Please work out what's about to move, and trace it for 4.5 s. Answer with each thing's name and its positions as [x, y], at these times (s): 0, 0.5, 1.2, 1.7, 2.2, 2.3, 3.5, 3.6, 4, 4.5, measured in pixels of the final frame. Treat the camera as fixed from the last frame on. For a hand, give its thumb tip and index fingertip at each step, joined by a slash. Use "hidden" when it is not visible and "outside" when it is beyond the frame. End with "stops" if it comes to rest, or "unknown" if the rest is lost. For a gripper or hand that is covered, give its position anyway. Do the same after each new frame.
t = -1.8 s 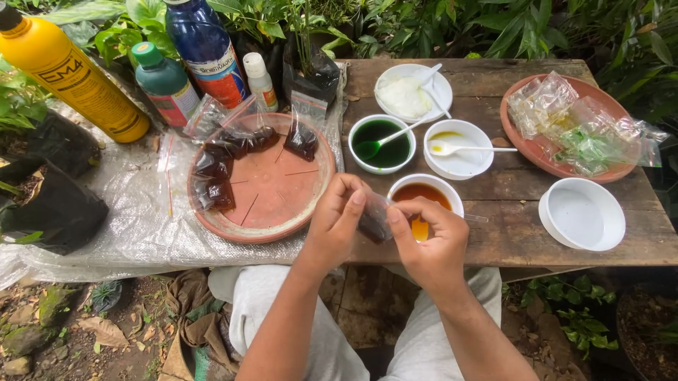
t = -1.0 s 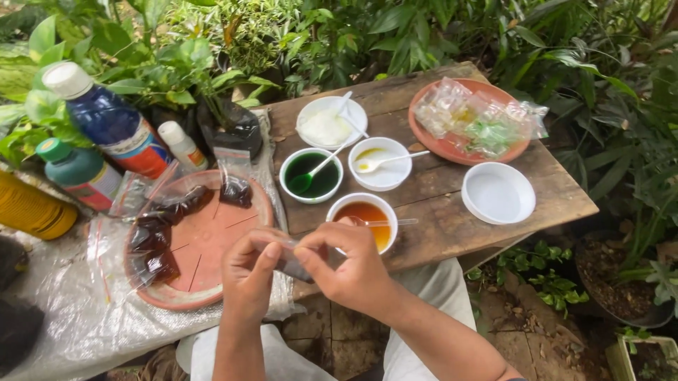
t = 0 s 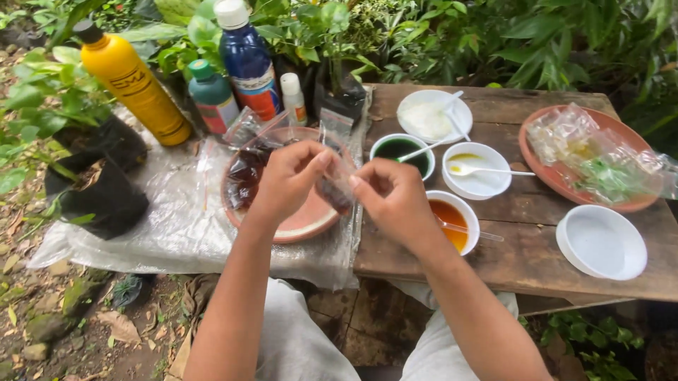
small zip bag of dark brown liquid: [336, 184] [333, 168] [347, 172] stops
left hand: [331, 153]/[336, 162] [327, 149]/[330, 134] [339, 187]/[328, 168] [338, 172]/[326, 158] [409, 152]/[405, 133] [428, 167]/[417, 130] [424, 230]/[418, 208] [421, 231]/[416, 215] [392, 234]/[389, 225] [401, 231]/[399, 222]
right hand: [349, 181]/[347, 187] [345, 158]/[341, 163] [415, 181]/[422, 149] [479, 231]/[493, 198] [415, 265]/[439, 196] [413, 259]/[441, 196] [603, 148]/[621, 135] [602, 146]/[623, 139] [589, 129]/[602, 116] [589, 133]/[588, 129]

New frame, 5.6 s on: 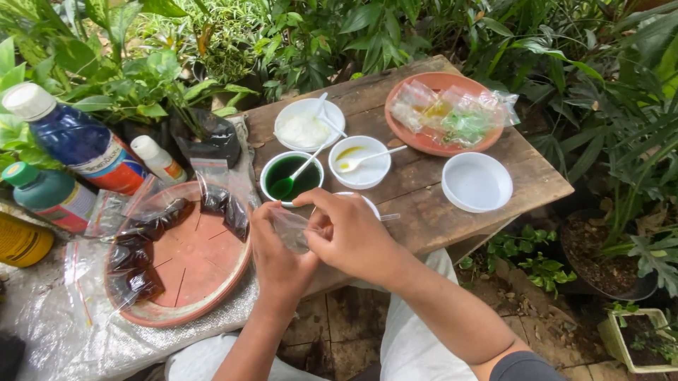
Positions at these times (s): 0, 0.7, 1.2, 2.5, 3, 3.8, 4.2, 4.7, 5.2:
small clear zip bag: [290, 229] [301, 230] [311, 222] [303, 222] [303, 221] [312, 225] [316, 225] [314, 225] [308, 224]
clear plastic spoon: [381, 218] [381, 218] [381, 218] [373, 216] [373, 216] [366, 216] [349, 223] [315, 222] [320, 206]
left hand: [320, 232]/[278, 205] [339, 242]/[293, 209] [332, 233]/[306, 207] [325, 233]/[298, 210] [324, 231]/[301, 207] [330, 240]/[311, 210] [334, 245]/[317, 213] [333, 238]/[316, 211] [328, 233]/[310, 214]
right hand: [307, 238]/[289, 207] [406, 205]/[413, 192] [382, 217]/[388, 205] [394, 222]/[393, 220] [401, 218]/[399, 213] [406, 218]/[405, 211] [381, 223]/[381, 216] [316, 227]/[308, 223] [339, 203]/[334, 206]

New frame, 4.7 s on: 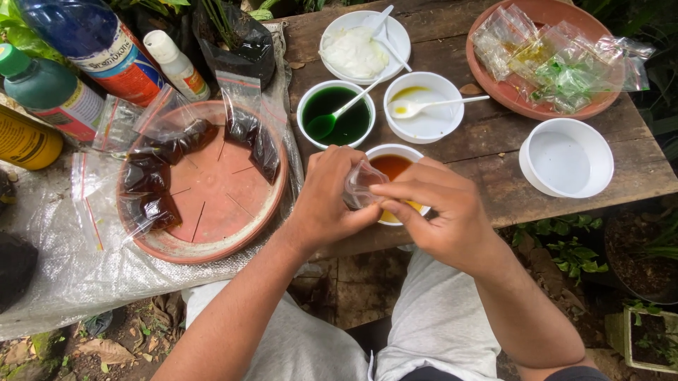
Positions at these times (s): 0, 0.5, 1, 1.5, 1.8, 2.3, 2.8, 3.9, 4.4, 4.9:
small clear zip bag: [363, 185] [359, 184] [355, 181] [356, 185] [355, 186] [355, 188] [344, 182] [347, 179] [353, 182] [351, 184]
clear plastic spoon: [379, 192] [400, 177] [381, 187] [392, 183] [400, 189] [424, 179] [444, 178] [422, 170] stops
left hand: [384, 205]/[369, 169] [381, 200]/[363, 173] [375, 195]/[362, 164] [383, 198]/[367, 168] [386, 198]/[364, 168] [383, 204]/[361, 169] [370, 201]/[352, 165] [372, 195]/[352, 160] [376, 197]/[357, 164] [376, 199]/[357, 168]
right hand: [378, 199]/[369, 191] [434, 182]/[413, 179] [395, 188]/[383, 190] [412, 193]/[393, 187] [427, 202]/[399, 204] [459, 182]/[427, 183] [505, 147]/[484, 160] [473, 158]/[452, 164] [479, 158]/[456, 163] [483, 160]/[461, 162]

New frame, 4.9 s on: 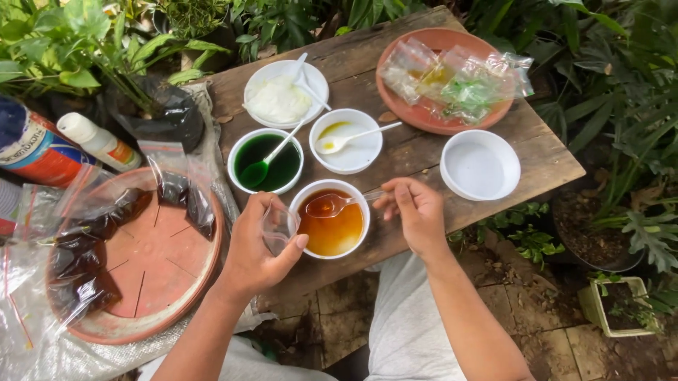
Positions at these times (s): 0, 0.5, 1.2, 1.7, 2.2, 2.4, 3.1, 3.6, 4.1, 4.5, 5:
small clear zip bag: [279, 229] [284, 230] [289, 230] [284, 232] [287, 234] [286, 237] [288, 233] [285, 230] [252, 225] [267, 225] [269, 226]
clear plastic spoon: [352, 201] [367, 192] [319, 223] [276, 242] [287, 241] [281, 240] [281, 237] [281, 235] [362, 198] [359, 214] [348, 207]
left hand: [304, 239]/[283, 212] [311, 242]/[284, 214] [319, 246]/[291, 220] [312, 244]/[289, 218] [315, 252]/[285, 219] [313, 250]/[284, 219] [322, 249]/[289, 214] [305, 239]/[287, 217] [273, 227]/[256, 209] [290, 235]/[272, 206] [290, 236]/[271, 205]
right hand: [400, 182]/[383, 186] [428, 175]/[410, 178] [364, 206]/[349, 213] [287, 247]/[276, 244] [299, 239]/[286, 241] [291, 236]/[280, 245] [286, 236]/[274, 236] [297, 246]/[291, 230] [417, 168]/[406, 175] [400, 185]/[387, 193] [387, 186]/[378, 191]

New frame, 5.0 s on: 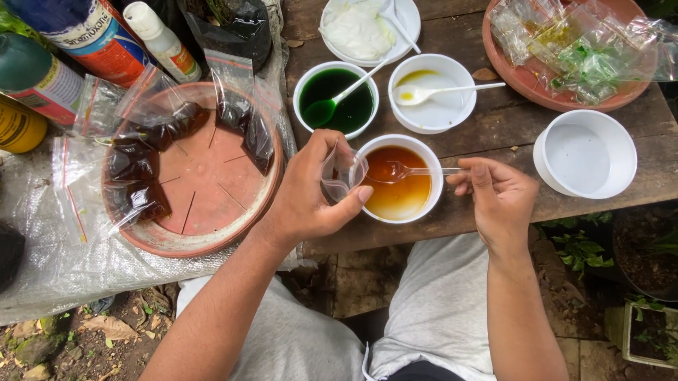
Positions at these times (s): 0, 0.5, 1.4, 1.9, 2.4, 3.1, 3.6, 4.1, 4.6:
small clear zip bag: [343, 175] [346, 175] [353, 180] [357, 180] [360, 182] [354, 176] [349, 175] [350, 178] [356, 180]
clear plastic spoon: [422, 171] [424, 167] [433, 168] [450, 158] [414, 185] [453, 152] [427, 181] [429, 169] [444, 164]
left hand: [366, 191]/[349, 152] [371, 189]/[348, 151] [377, 196]/[353, 158] [380, 199]/[356, 168] [381, 198]/[364, 169] [375, 194]/[356, 162] [376, 196]/[352, 158] [375, 194]/[353, 158] [380, 199]/[357, 167]
right hand: [477, 157]/[461, 160] [483, 158]/[465, 160] [493, 160]/[471, 162] [541, 156]/[511, 156] [479, 210]/[459, 195] [539, 146]/[514, 151] [487, 155]/[466, 165] [487, 154]/[466, 160] [520, 156]/[495, 159]

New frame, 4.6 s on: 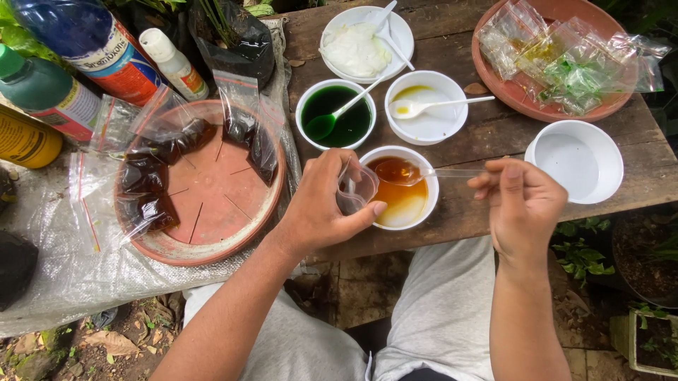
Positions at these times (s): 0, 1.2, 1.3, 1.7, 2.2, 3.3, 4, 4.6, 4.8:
small clear zip bag: [356, 188] [359, 191] [360, 190] [351, 187] [353, 204] [344, 199] [354, 205] [351, 211] [348, 214]
clear plastic spoon: [439, 173] [371, 206] [373, 206] [446, 158] [431, 183] [433, 187] [435, 180] [431, 181] [429, 180]
left hand: [378, 205]/[356, 176] [384, 205]/[359, 181] [377, 208]/[361, 181] [378, 200]/[352, 172] [381, 208]/[345, 186] [376, 203]/[342, 183] [389, 215]/[353, 178] [379, 219]/[351, 186] [377, 222]/[346, 193]
right hand: [508, 164]/[486, 167] [389, 239]/[381, 221] [396, 235]/[383, 219] [545, 150]/[512, 150] [486, 160]/[467, 167] [483, 168]/[462, 170] [477, 164]/[461, 165] stops

